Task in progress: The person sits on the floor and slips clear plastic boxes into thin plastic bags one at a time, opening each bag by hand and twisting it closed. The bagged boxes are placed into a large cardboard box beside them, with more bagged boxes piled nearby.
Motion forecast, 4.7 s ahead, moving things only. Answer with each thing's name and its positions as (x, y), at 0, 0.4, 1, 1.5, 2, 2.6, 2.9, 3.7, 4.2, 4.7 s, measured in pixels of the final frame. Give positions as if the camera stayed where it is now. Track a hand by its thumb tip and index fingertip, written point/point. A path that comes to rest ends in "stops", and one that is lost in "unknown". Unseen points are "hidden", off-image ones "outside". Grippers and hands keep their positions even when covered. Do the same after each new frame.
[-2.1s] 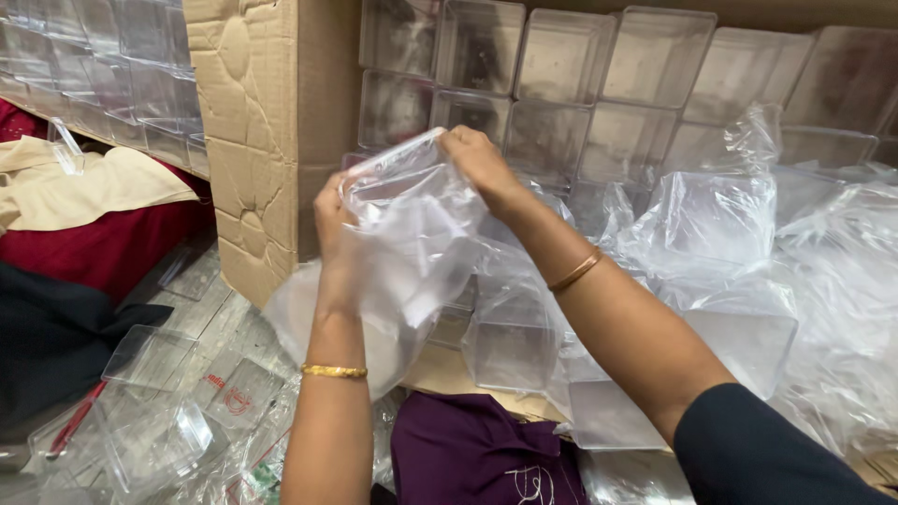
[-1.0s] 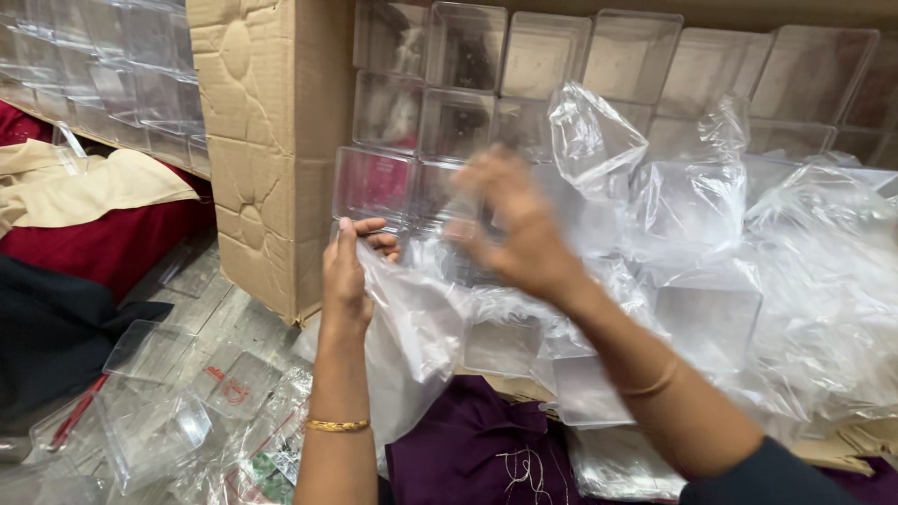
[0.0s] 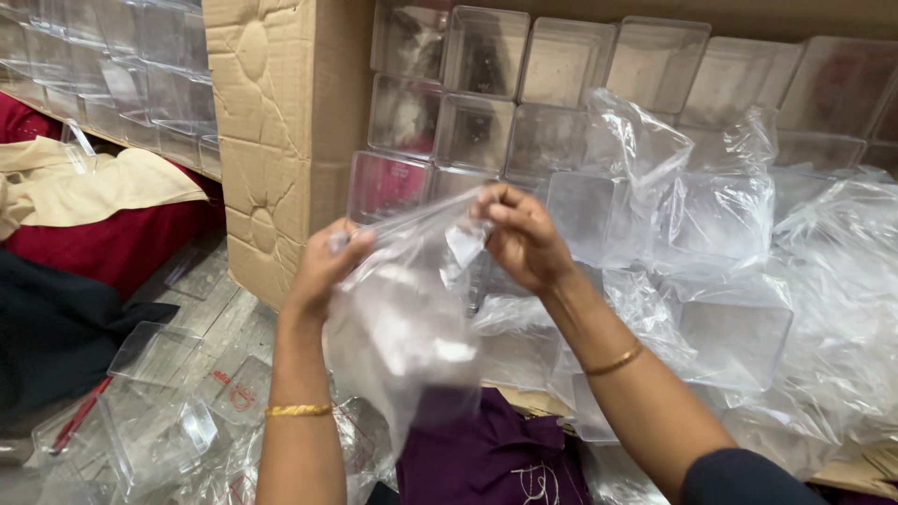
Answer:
bundle of thin plastic bags: (386, 337) (299, 312) (377, 387) (323, 338) (343, 396) (369, 354) (388, 388) (531, 455) outside (501, 479)
clear plastic box in bag: (390, 187) (398, 214) (406, 286) (449, 392) (565, 336) (623, 471) (646, 459) outside outside outside
left hand: (363, 231)/(353, 246) (350, 172)/(344, 175) (340, 243)/(351, 241) (427, 229)/(421, 239) (396, 286)/(380, 263) (449, 301)/(429, 278) (453, 311)/(448, 316) (666, 428)/(654, 400) outside/(750, 438) (674, 485)/(657, 455)
right hand: (497, 212)/(491, 208) (448, 176)/(428, 154) (416, 220)/(408, 237) (446, 298)/(425, 325) (602, 250)/(566, 279) (648, 432)/(615, 440) (652, 391)/(649, 374) (655, 483)/(642, 382) (713, 468)/(700, 452) (859, 386)/outside

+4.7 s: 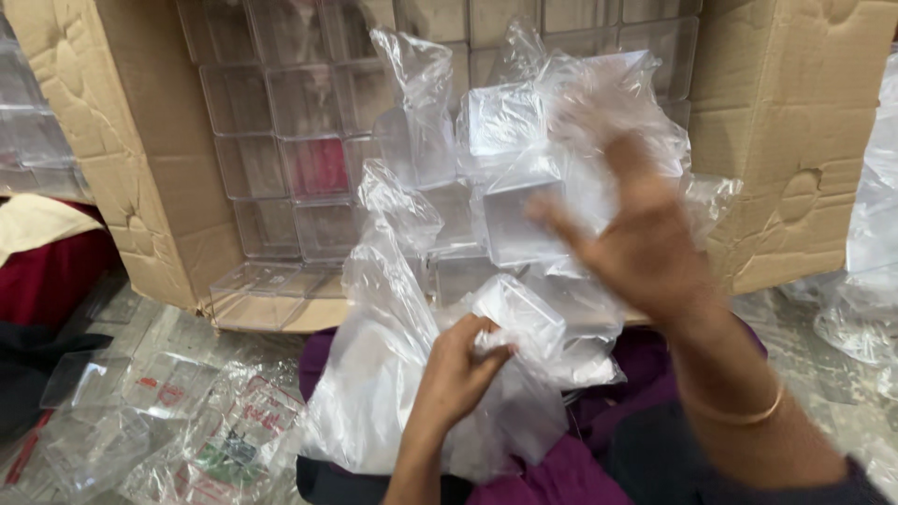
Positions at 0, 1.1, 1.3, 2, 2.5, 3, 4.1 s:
bundle of thin plastic bags: (365, 379) (360, 350) (359, 336) (361, 340) (361, 351) stops
clear plastic box in bag: (505, 414) (504, 377) (504, 374) (503, 376) (507, 386) (505, 381) (500, 400)
bunch of bagged clear boxes: (610, 133) (612, 145) (610, 144) (612, 152) (612, 175) (612, 175) (604, 180)
left hand: (512, 347)/(500, 329) (483, 278)/(468, 267) (483, 261)/(465, 251) (478, 268)/(466, 260) (473, 315)/(465, 303) (469, 312)/(462, 307) (467, 318)/(462, 315)
right hand: (534, 202)/(562, 128) (571, 220)/(586, 163) (572, 217)/(589, 161) (572, 217)/(588, 161) (687, 235)/(682, 222) (639, 300)/(643, 277) (576, 219)/(584, 208)

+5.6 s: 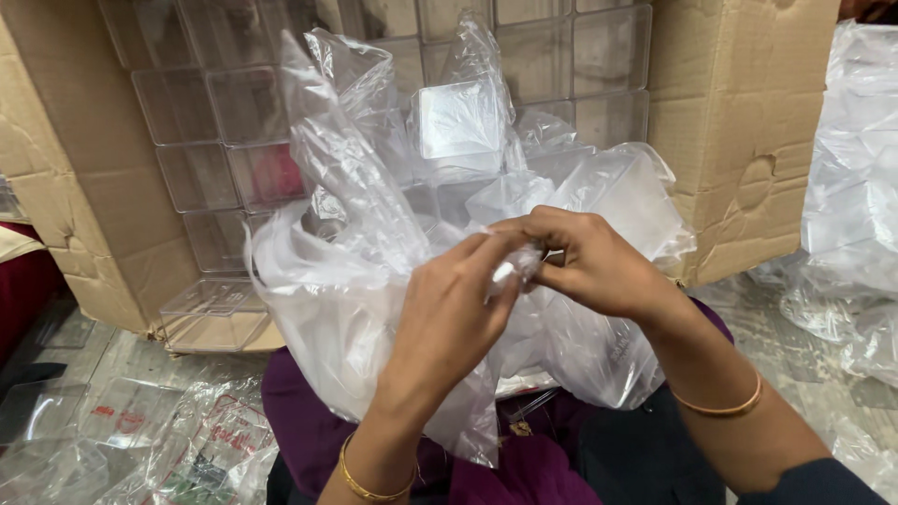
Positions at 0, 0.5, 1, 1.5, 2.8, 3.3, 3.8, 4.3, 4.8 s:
bundle of thin plastic bags: (337, 323) (335, 303) (360, 285) (387, 293) (409, 301) (397, 305) (341, 304) (353, 255) (352, 243)
bunch of bagged clear boxes: (596, 295) (605, 302) (618, 317) (875, 326) (878, 239) (889, 185) stops
clear plastic box in bag: hidden hidden hidden (583, 188) (583, 188) (583, 188) (665, 194) (549, 286) (518, 242)
left hand: (516, 280)/(522, 241) (507, 242)/(502, 186) (486, 177)/(491, 145) (505, 235)/(512, 197) (517, 241)/(522, 208) (501, 239)/(512, 208) (298, 208)/(282, 193) (378, 113)/(341, 53) (344, 81)/(336, 71)
right hand: (520, 268)/(494, 234) (557, 255)/(547, 247) (750, 260)/(737, 247) outside (862, 250)/(870, 256) (762, 222)/(774, 179) (735, 152)/(722, 145) (529, 205)/(523, 192) (499, 142)/(490, 95)

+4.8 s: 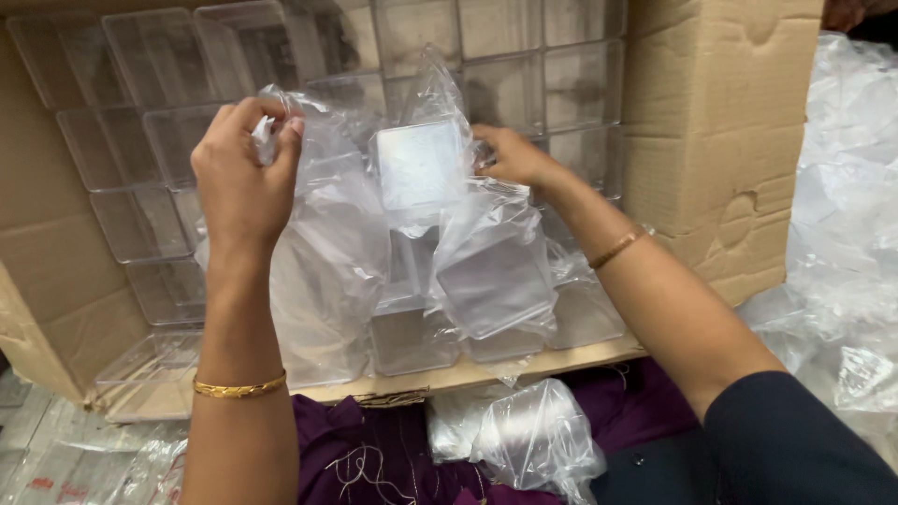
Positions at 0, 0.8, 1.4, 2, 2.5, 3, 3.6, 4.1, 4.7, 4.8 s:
bundle of thin plastic bags: (309, 302) (207, 357) (139, 394) (241, 302) (277, 322) (312, 285) (443, 328) (399, 319) (402, 314) (401, 327)
shiny clear box in bag: (421, 166) (502, 337) (601, 315) (576, 341) (560, 345) (498, 424) (778, 374) outside outside outside
clear plastic box in bag: (494, 278) (487, 384) (648, 405) (665, 418) (638, 426) (533, 454) (732, 459) outside hidden hidden
left hand: (291, 126)/(282, 114) (437, 245)/(447, 191) (303, 259)/(277, 208) (352, 199)/(387, 181) (333, 237)/(325, 212) (536, 243)/(526, 214) (560, 211)/(562, 190) (523, 261)/(523, 251) (527, 263)/(524, 258) (528, 263)/(526, 258)
right hand: (469, 174)/(459, 125) (572, 205)/(565, 192) (757, 265)/(750, 250) (734, 301)/(720, 282) (701, 304)/(686, 286) (545, 312)/(540, 212) (897, 345)/outside outside outside outside

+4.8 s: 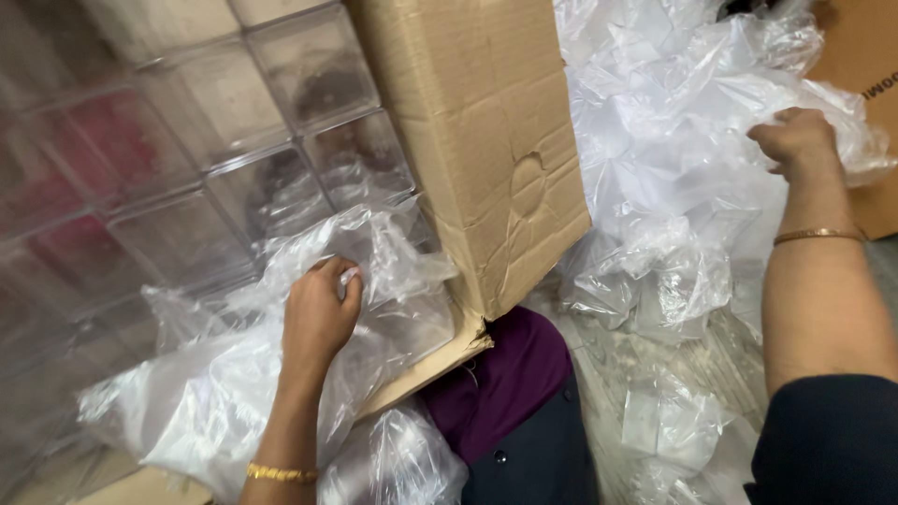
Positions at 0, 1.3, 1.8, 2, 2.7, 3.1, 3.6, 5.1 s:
bundle of thin plastic bags: (210, 407) outside outside (149, 504) (156, 495) outside outside (234, 438)
clear plastic box in bag: hidden (251, 388) (265, 378) (269, 377) (277, 363) (275, 368) (276, 370) (288, 345)
left hand: (354, 277)/(354, 270) (186, 407)/(166, 388) (188, 404)/(173, 381) (190, 403)/(176, 379) (195, 403)/(180, 378) (188, 409)/(181, 381) (185, 407)/(181, 378) (194, 364)/(217, 355)
right hand: (744, 132)/(773, 116) (439, 266)/(455, 218) (363, 265)/(367, 221) (349, 280)/(354, 247) (255, 328)/(271, 309) (253, 333)/(274, 304) (244, 338)/(291, 318) (256, 310)/(289, 305)

